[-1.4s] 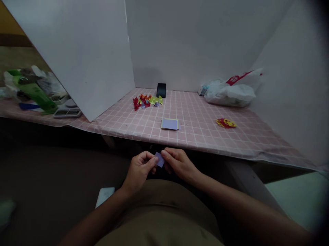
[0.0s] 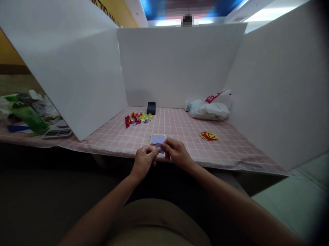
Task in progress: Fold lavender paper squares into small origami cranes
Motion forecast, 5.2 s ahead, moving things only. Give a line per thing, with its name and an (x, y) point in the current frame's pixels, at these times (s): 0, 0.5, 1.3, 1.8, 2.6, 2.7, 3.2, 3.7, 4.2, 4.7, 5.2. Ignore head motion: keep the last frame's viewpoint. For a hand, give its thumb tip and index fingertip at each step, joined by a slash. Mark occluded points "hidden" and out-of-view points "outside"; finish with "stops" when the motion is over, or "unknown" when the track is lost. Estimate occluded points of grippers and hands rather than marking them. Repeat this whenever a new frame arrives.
small folded lavender paper: (159, 148) (158, 151) (155, 154) (154, 156) (155, 160) (155, 159) (154, 160) (154, 159) (153, 157) stops
left hand: (161, 148)/(156, 157) (158, 151)/(153, 148) (154, 154)/(152, 155) (153, 153)/(152, 157) (156, 156)/(153, 160) (156, 156)/(154, 159) (156, 157)/(154, 159) (155, 156)/(154, 157) (157, 158)/(154, 155) (154, 157)/(151, 153) (154, 158)/(152, 160)
right hand: (161, 144)/(165, 152) (160, 146)/(162, 153) (159, 152)/(158, 147) (158, 158)/(154, 156) (158, 160)/(155, 161) (158, 159)/(156, 160) (157, 161)/(157, 163) (158, 158)/(159, 162) stops

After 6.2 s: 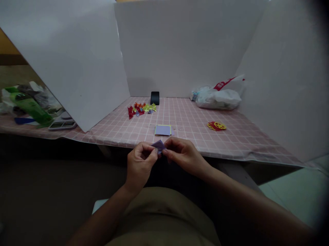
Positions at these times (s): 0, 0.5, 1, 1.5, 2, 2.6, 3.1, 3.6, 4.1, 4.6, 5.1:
small folded lavender paper: (159, 146) (160, 147) (160, 148) (160, 149) (160, 151) (160, 152) stops
right hand: (162, 152)/(165, 153) (162, 152)/(166, 155) (162, 152)/(165, 155) (161, 152)/(166, 154) (163, 155)/(164, 156) (162, 153)/(162, 150) (162, 152)/(163, 153) (164, 151)/(163, 154) (166, 154)/(160, 160) (165, 147)/(164, 150) (163, 149)/(164, 153)

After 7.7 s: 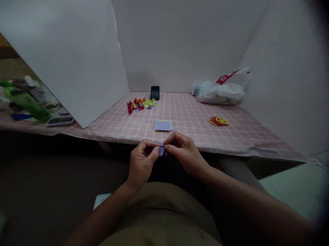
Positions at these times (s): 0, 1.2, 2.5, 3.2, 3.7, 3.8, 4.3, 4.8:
right hand: (163, 148)/(167, 147) (163, 141)/(167, 145) (161, 146)/(165, 152) (161, 146)/(165, 152) (162, 147)/(167, 153) (161, 147)/(166, 153) (160, 149)/(163, 153) (159, 152)/(162, 152)

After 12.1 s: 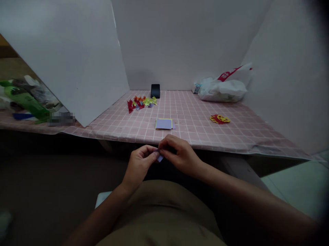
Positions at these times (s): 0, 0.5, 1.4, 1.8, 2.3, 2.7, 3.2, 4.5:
left hand: (161, 152)/(160, 153) (160, 150)/(162, 153) (154, 148)/(157, 152) (154, 148)/(157, 149) (159, 150)/(159, 149) (159, 150)/(159, 149) (158, 149)/(158, 150) (161, 153)/(159, 149)

